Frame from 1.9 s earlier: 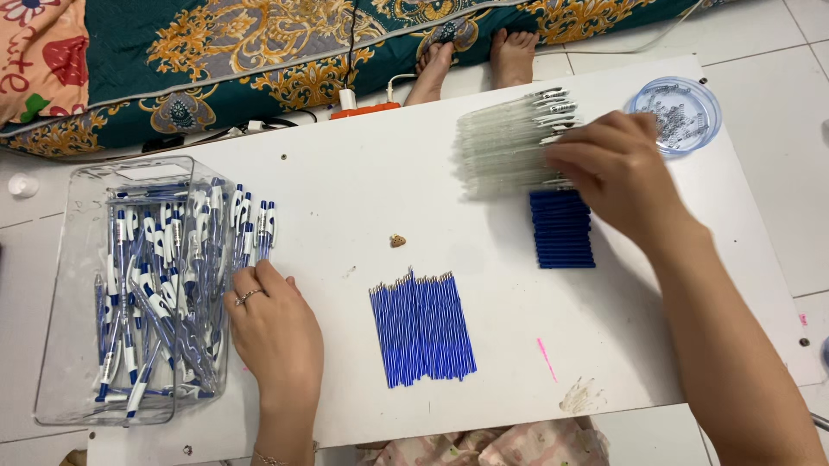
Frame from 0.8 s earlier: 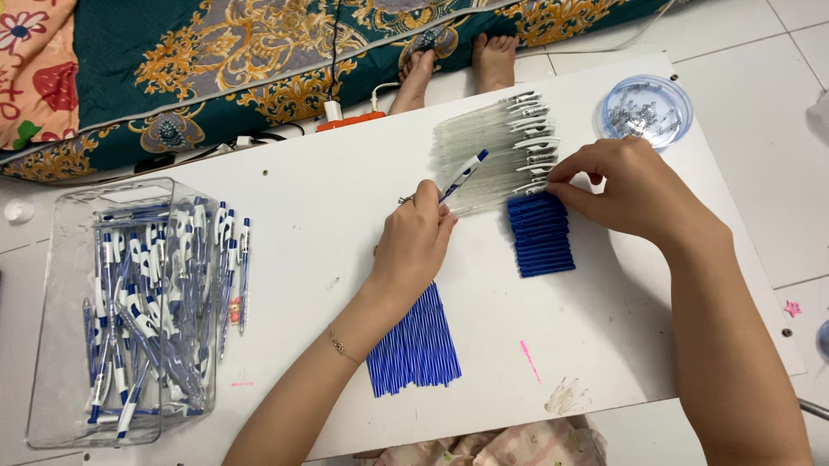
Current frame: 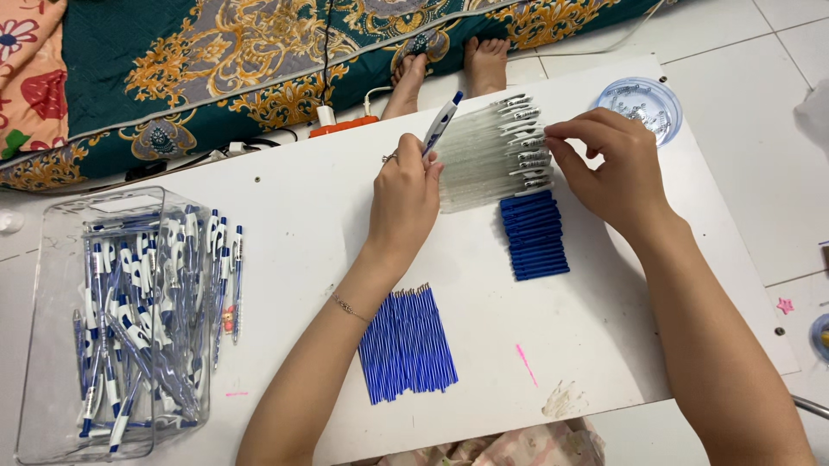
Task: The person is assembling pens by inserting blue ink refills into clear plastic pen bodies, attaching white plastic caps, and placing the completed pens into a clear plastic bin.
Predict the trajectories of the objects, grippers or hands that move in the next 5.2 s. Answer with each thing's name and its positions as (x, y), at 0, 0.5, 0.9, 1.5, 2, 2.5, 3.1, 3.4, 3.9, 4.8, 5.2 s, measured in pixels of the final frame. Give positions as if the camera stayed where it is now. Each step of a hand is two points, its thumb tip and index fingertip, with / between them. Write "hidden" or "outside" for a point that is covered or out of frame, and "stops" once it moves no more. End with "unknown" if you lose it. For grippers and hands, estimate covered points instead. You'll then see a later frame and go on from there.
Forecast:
clear pen barrel with white clip: (424, 151) (407, 146) (416, 150) (447, 219) (421, 255) (369, 237) (381, 242) (384, 242) (390, 241) (322, 231) (323, 229)
blue pen plunger cap: (456, 100) (414, 90) (427, 93) (460, 157) (495, 224) (526, 199) (524, 198) (523, 199) (518, 197) hidden hidden
left hand: (436, 162)/(425, 159) (426, 165)/(417, 171) (425, 163)/(421, 170) (462, 223)/(435, 220) (430, 260)/(430, 259) (382, 234)/(394, 214) (400, 236)/(418, 217) (409, 238)/(427, 220) (411, 236)/(440, 232) (379, 229)/(409, 220) (369, 232)/(377, 224)
right hand: (553, 135)/(546, 131) (550, 136)/(543, 132) (548, 136)/(543, 134) (508, 191)/(504, 185) (533, 209)/(531, 207) (564, 208)/(556, 205) (564, 202)/(550, 200) (561, 202)/(548, 200) (552, 200)/(539, 195) (499, 203)/(489, 217) (531, 177)/(533, 193)

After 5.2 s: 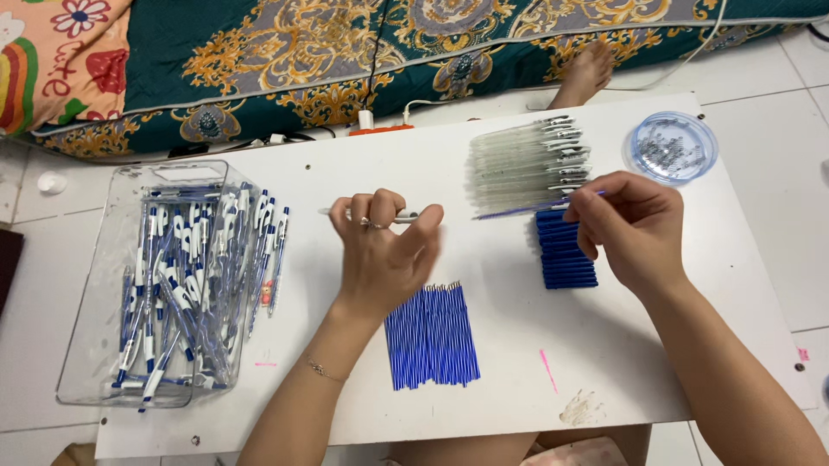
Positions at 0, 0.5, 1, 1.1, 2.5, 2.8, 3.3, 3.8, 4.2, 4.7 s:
clear pen barrel with white clip: (382, 216) (376, 214) (379, 216) (381, 216) (415, 218) (413, 217) (428, 218) (433, 213) stops
blue ink refill: (535, 207) (544, 213) (452, 334) (452, 332) hidden hidden hidden hidden hidden hidden
left hand: (424, 224)/(435, 217) (403, 212)/(428, 209) (407, 219)/(436, 217) (401, 227)/(442, 221) (440, 211)/(445, 204) (439, 208)/(445, 201) (439, 216)/(449, 215) (395, 239)/(384, 236) (316, 306)/(300, 298) (301, 391)/(299, 361)
right hand: (581, 191)/(580, 206) (598, 215)/(604, 228) (456, 379)/(444, 376) (458, 374)/(434, 376) (649, 148)/(652, 133) (655, 150)/(654, 135) (670, 144)/(671, 132) (588, 169)/(590, 168) (562, 181)/(558, 184) (578, 180)/(571, 186)

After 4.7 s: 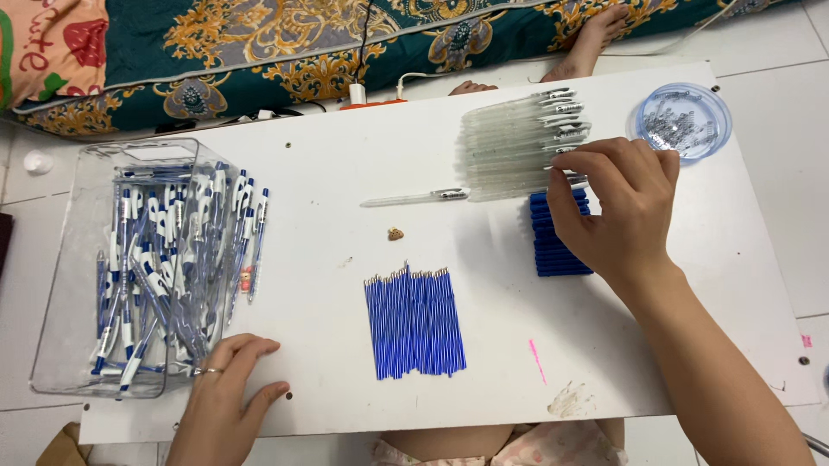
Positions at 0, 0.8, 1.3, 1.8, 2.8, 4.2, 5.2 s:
clear pen barrel with white clip: (258, 245) (272, 244) (269, 249) (266, 253) (397, 297) (373, 268) (345, 255)
blue pen plunger cap: (266, 193) (281, 195) (291, 204) (300, 212) hidden (554, 197) hidden
blue ink refill: hidden hidden hidden hidden hidden (391, 260) (513, 217)
left hand: (280, 383)/(278, 352) (272, 251)/(249, 245) (277, 223)/(270, 231) (293, 229)/(279, 227) (433, 273)/(446, 270) (376, 258)/(425, 239) (359, 229)/(411, 227)
right hand: (567, 164)/(559, 170) (554, 170)/(549, 176) (531, 186)/(529, 191) (515, 204)/(510, 210) (467, 273)/(471, 282) (594, 209)/(581, 204) (559, 227)/(570, 231)

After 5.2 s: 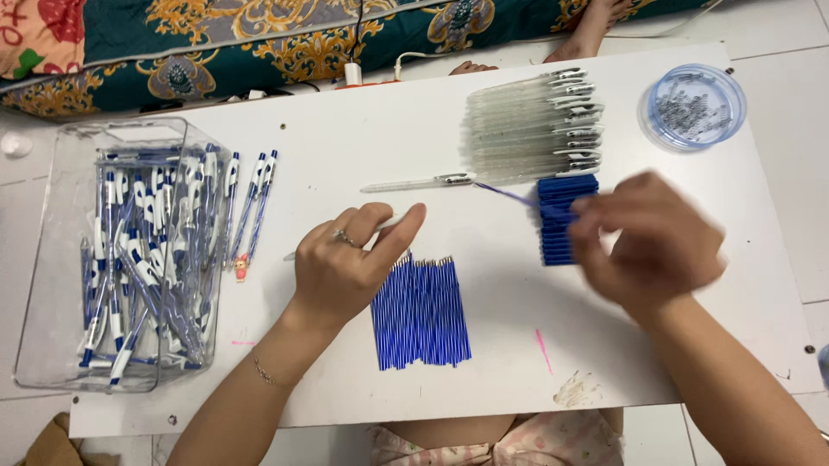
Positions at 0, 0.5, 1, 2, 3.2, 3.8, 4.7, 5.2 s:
clear pen barrel with white clip: (347, 242) (349, 237) (353, 240) (375, 217) (414, 187) (415, 187) (419, 181) (419, 181)
clear pen barrel with white clip: (260, 207) (260, 207) (260, 207) (260, 207) (260, 207) (260, 207) (267, 197) (361, 187)
blue pen plunger cap: (273, 155) (273, 155) (273, 155) (273, 155) (273, 155) (273, 155) (287, 145) (410, 151)
blue ink refill: (528, 203) (443, 313) (442, 315) hidden hidden hidden hidden hidden
left hand: (363, 215)/(418, 213) (371, 226)/(422, 215) (407, 238)/(434, 239) (395, 216)/(406, 201) (451, 199)/(448, 171) (443, 195)/(447, 169) (254, 198)/(249, 181) (409, 181)/(402, 149)
right hand: (578, 214)/(590, 219) (435, 381)/(422, 374) (438, 363)/(416, 364) (630, 114)/(610, 105) (697, 89)/(699, 72) (698, 88)/(699, 71) (677, 92)/(673, 75) (667, 94)/(665, 77)

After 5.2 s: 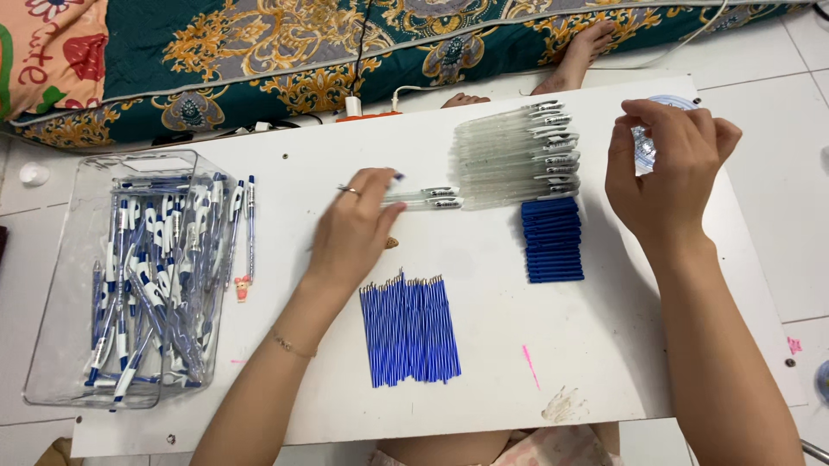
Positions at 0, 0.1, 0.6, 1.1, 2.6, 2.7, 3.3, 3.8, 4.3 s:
clear pen barrel with white clip: (407, 195) (407, 195) (381, 219) (386, 223) hidden hidden (384, 226) stops
clear pen barrel with white clip: (409, 205) (409, 205) (386, 231) stops
clear pen barrel with white clip: (352, 211) (368, 215) (347, 237) (355, 235) (380, 244) (382, 243) (389, 246) (409, 268) (358, 233)
blue pen plunger cap: (398, 177) (413, 187) (390, 209) (395, 207) (545, 206) (545, 207) (541, 207) hidden hidden
blue ink refill: hidden hidden hidden hidden (417, 225) (419, 224) (426, 232) (453, 257) (501, 233)
left hand: (398, 205)/(391, 176) (410, 206)/(406, 187) (387, 229)/(382, 210) (396, 229)/(390, 207) (402, 235)/(427, 217) (403, 235)/(428, 217) (408, 241)/(436, 226) (432, 266)/(468, 258) (374, 230)/(406, 203)
right hand: (630, 123)/(626, 108) (633, 120)/(629, 107) (630, 126)/(626, 114) (617, 131)/(611, 117) (579, 224)/(580, 219) (579, 227)/(574, 220) (571, 220)/(565, 211) (482, 259)/(484, 251) (528, 241)/(535, 248)

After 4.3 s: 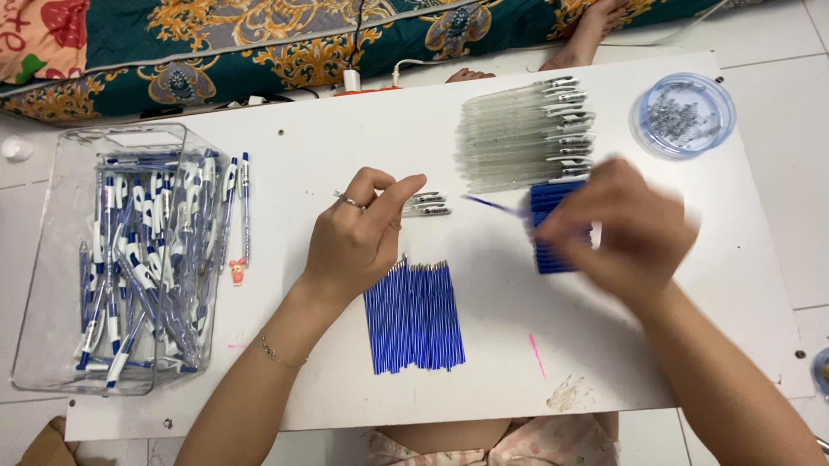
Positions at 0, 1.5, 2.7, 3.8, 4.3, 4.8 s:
clear pen barrel with white clip: (367, 211) (382, 231) (380, 199) (379, 187) (388, 191) (396, 194)
left hand: (380, 209)/(416, 181) (452, 242)/(460, 253) (389, 193)/(398, 187) (364, 190)/(382, 184) (406, 234)/(414, 193) (416, 220)/(424, 201)
right hand: (546, 223)/(554, 230) (481, 249)/(442, 240) (688, 119)/(677, 110) (691, 111)/(684, 103) (690, 105)/(705, 84) (682, 110)/(697, 87)

